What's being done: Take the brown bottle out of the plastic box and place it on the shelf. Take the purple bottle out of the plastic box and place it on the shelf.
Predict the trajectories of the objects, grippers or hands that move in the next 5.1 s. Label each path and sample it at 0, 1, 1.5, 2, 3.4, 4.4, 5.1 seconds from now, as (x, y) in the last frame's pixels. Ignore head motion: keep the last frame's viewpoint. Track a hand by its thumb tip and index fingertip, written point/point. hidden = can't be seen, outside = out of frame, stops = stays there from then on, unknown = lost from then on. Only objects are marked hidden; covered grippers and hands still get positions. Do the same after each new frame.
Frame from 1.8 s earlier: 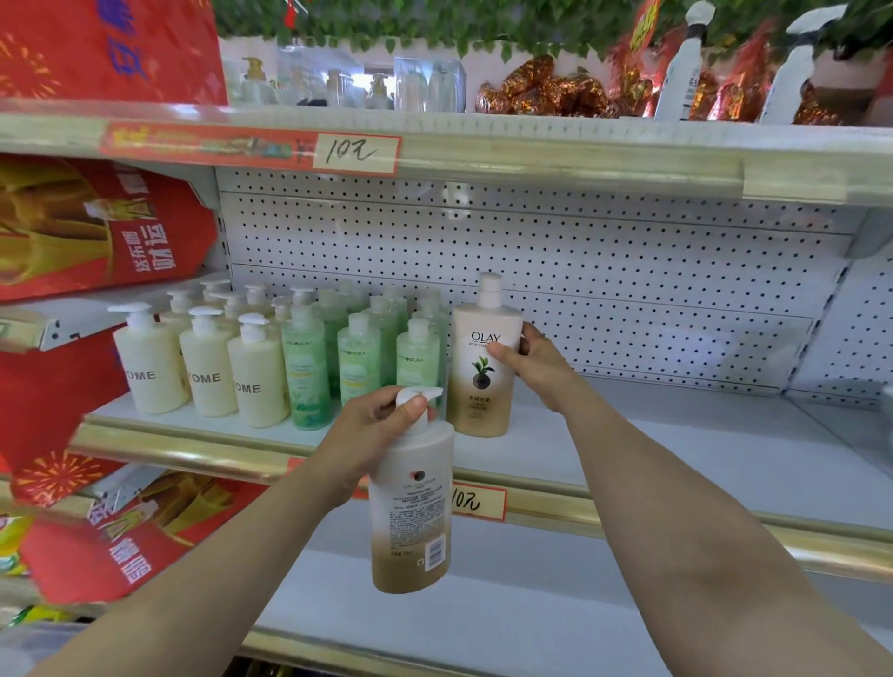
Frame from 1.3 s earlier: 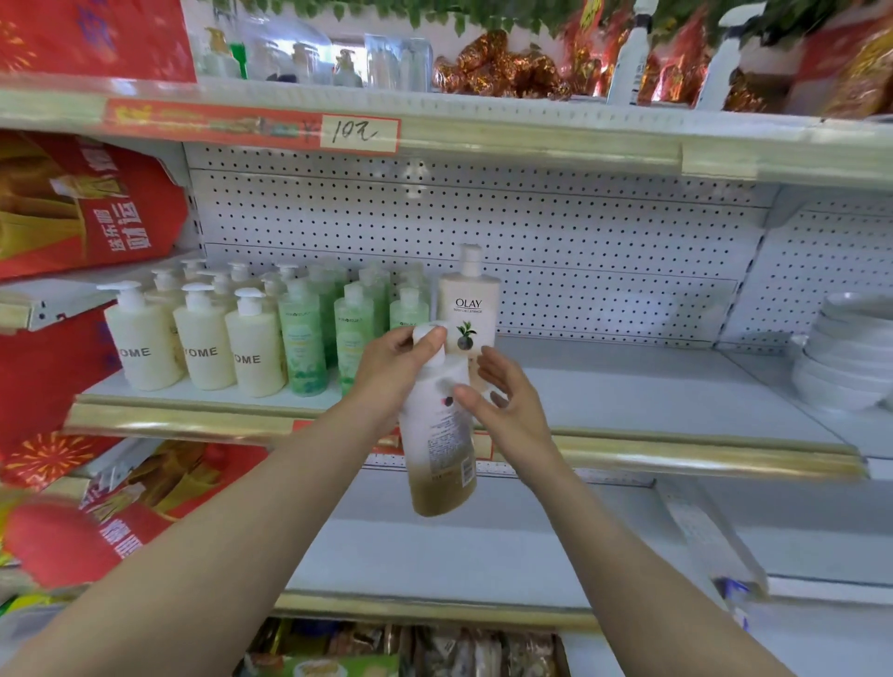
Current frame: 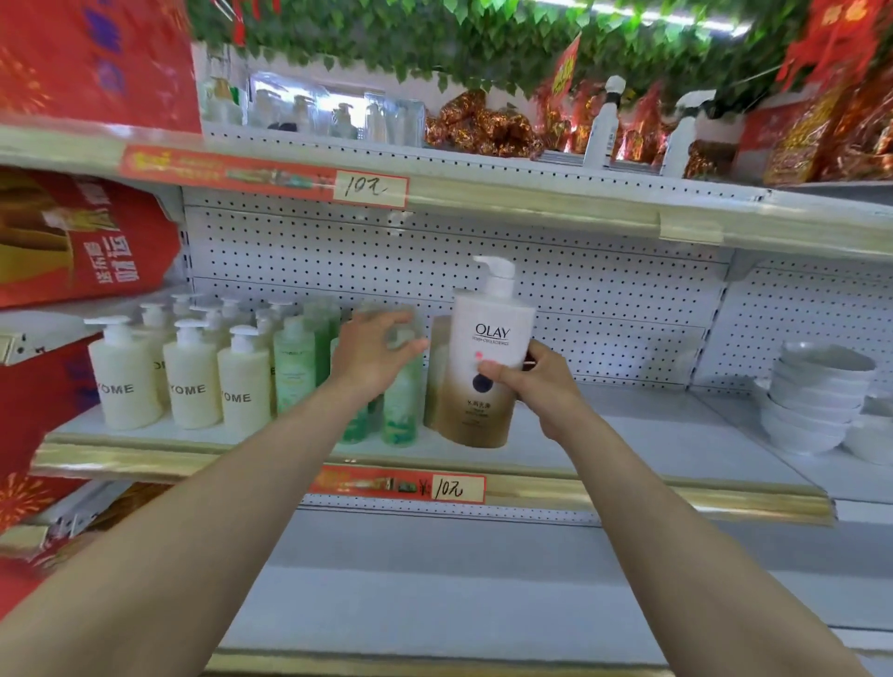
brown Olay bottle with pink flower label: (484, 366) (460, 389) stops
left hand: (429, 339)/(416, 320) (415, 386)/(403, 343) (450, 388)/(425, 348) (604, 434)/(562, 397) outside outside (764, 506)/(735, 503)
right hand: (479, 367)/(494, 349) (457, 394)/(471, 374) (519, 408)/(548, 377) (674, 431)/(688, 406) outside outside (812, 441)/(804, 434)

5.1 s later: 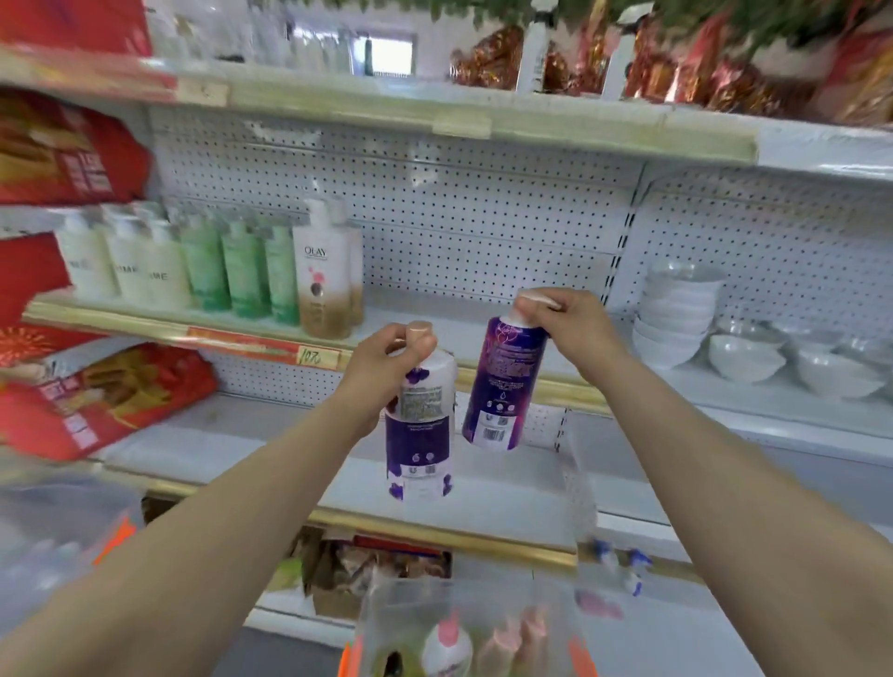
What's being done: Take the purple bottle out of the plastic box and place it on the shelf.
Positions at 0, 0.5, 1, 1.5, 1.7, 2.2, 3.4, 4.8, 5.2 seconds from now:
magenta-purple Lux bottle: (504, 380) (399, 271) (386, 278) (388, 286) (385, 283) (383, 283) (371, 279) (376, 271) (372, 277)
white and purple Lux bottle: (420, 424) (315, 330) (324, 334) (324, 360) (322, 363) (312, 365) (332, 357) (440, 298) (433, 276)
left hand: (434, 335)/(429, 339) (357, 279)/(359, 289) (358, 286)/(357, 293) (356, 308)/(356, 314) (352, 311)/(352, 319) (347, 315)/(347, 320) (355, 298)/(357, 301) (465, 220)/(449, 225) (396, 268)/(389, 238)
right hand: (517, 302)/(516, 298) (415, 216)/(420, 214) (396, 231)/(407, 232) (384, 248)/(417, 224) (384, 250)/(407, 219) (380, 254)/(407, 215) (382, 253)/(410, 235) (429, 294)/(443, 278) (430, 268)/(454, 249)

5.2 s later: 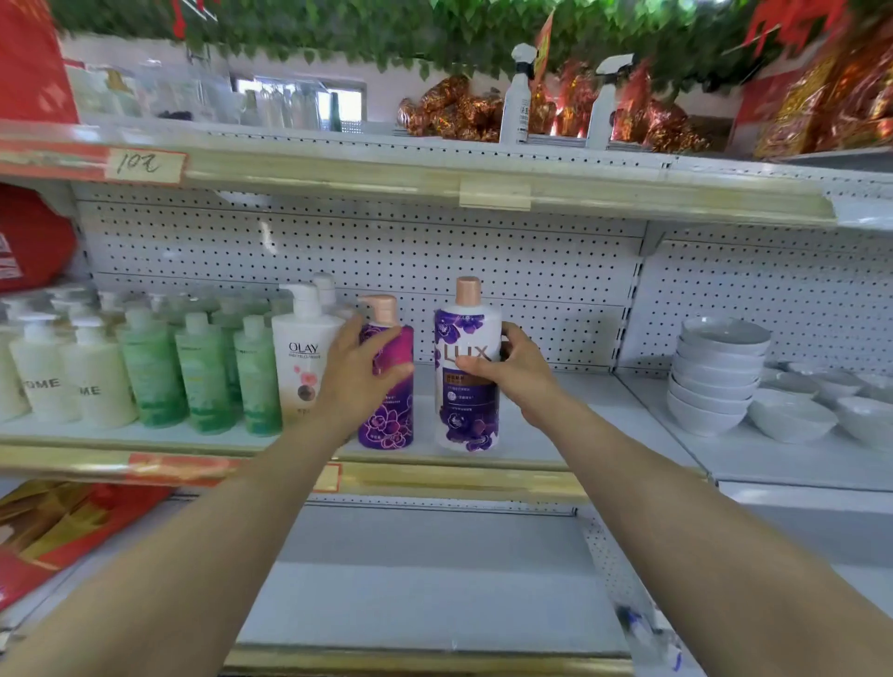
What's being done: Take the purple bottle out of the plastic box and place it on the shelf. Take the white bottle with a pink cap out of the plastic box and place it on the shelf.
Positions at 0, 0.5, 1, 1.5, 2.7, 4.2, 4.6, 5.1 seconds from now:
white and purple Lux bottle: (467, 375) (448, 379) (449, 378) (466, 377) stops
left hand: (413, 364)/(398, 323) (405, 377)/(395, 326) (407, 387)/(397, 331) (474, 362)/(432, 334) outside outside outside outside
right hand: (458, 362)/(480, 332) (447, 371)/(465, 343) (450, 373)/(462, 351) (536, 338)/(547, 309) outside outside outside outside

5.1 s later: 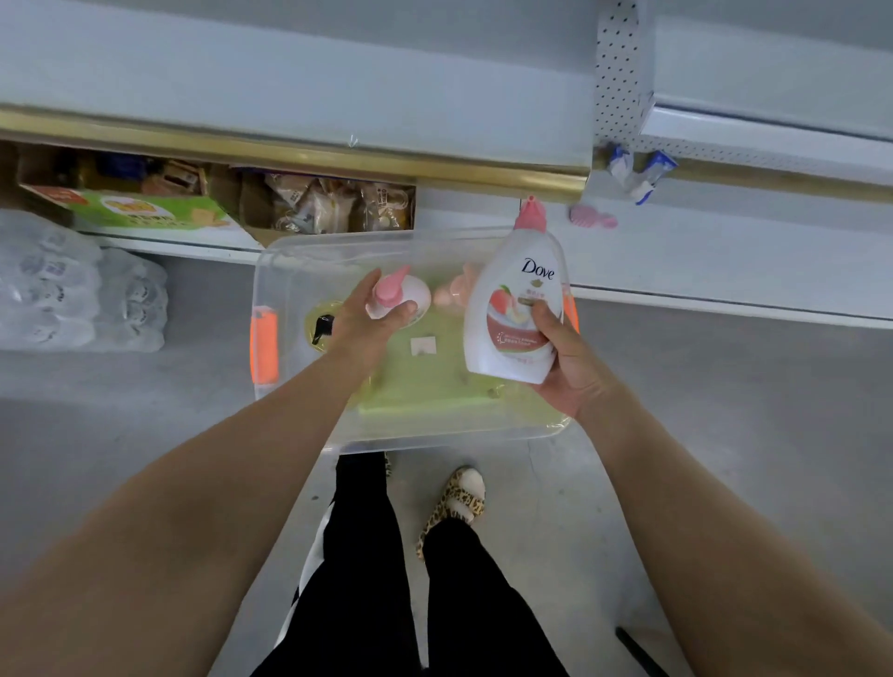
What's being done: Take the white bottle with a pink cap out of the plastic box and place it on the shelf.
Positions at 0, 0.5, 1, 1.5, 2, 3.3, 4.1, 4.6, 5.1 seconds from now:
white Dove bottle with pink cap: (515, 304) (523, 305) (556, 260) hidden hidden outside stops
white Dove bottle with pink cap: (399, 299) (407, 296) (427, 308) hidden hidden hidden hidden hidden hidden
left hand: (414, 304)/(379, 270) (411, 297)/(398, 271) (421, 239)/(418, 222) unknown
right hand: (527, 308)/(509, 296) (534, 310)/(521, 295) (593, 266)/(547, 248) unknown

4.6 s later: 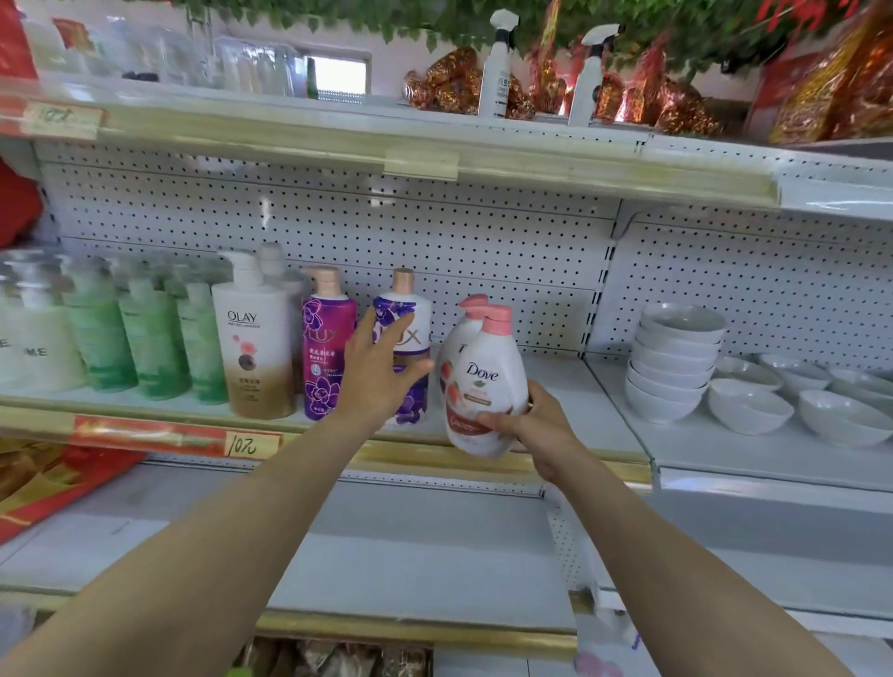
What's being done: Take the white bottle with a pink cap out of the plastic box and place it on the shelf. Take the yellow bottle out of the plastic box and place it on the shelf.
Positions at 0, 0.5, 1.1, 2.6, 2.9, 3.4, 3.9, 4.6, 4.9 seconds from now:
white Dove bottle with pink cap: (486, 391) (474, 381) (473, 385) (457, 376) stops
left hand: (430, 360)/(409, 315) (422, 359)/(413, 315) (419, 363)/(409, 315) (561, 660)/(503, 615) outside outside outside outside outside
right hand: (477, 422)/(496, 387) (469, 406)/(484, 377) (470, 413)/(477, 379) (652, 625)/(644, 594) outside outside outside outside outside

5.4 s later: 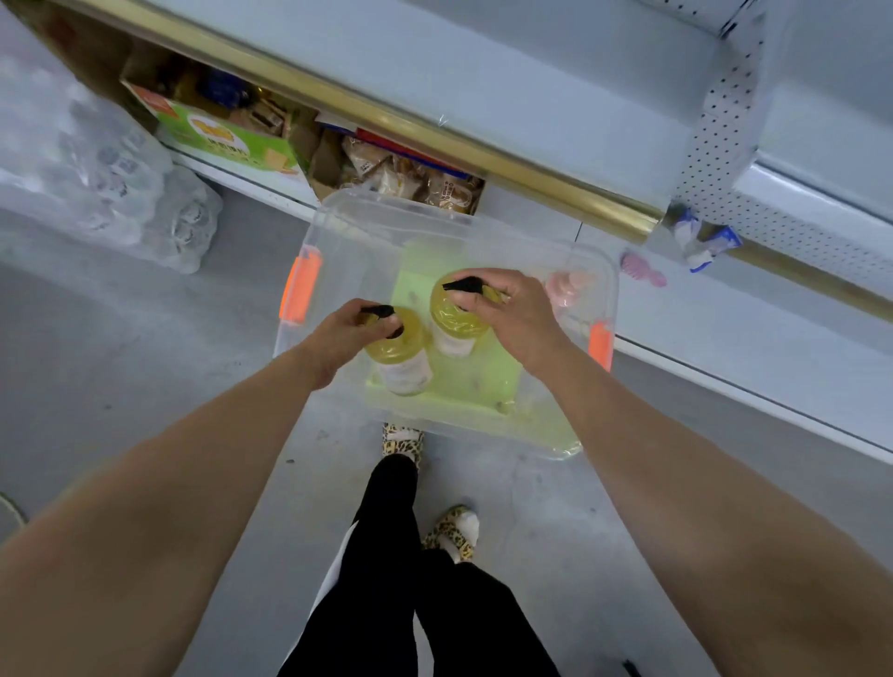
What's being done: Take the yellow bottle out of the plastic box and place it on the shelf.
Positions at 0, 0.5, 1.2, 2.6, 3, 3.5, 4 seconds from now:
yellow bottle with black pump: (458, 315) (580, 220) hidden outside outside outside outside
yellow bottle with black pump: (399, 352) (448, 297) hidden hidden hidden hidden hidden
left hand: (406, 319)/(391, 314) (487, 178)/(443, 197) unknown
right hand: (456, 299)/(450, 284) (673, 135)/(688, 84) unknown

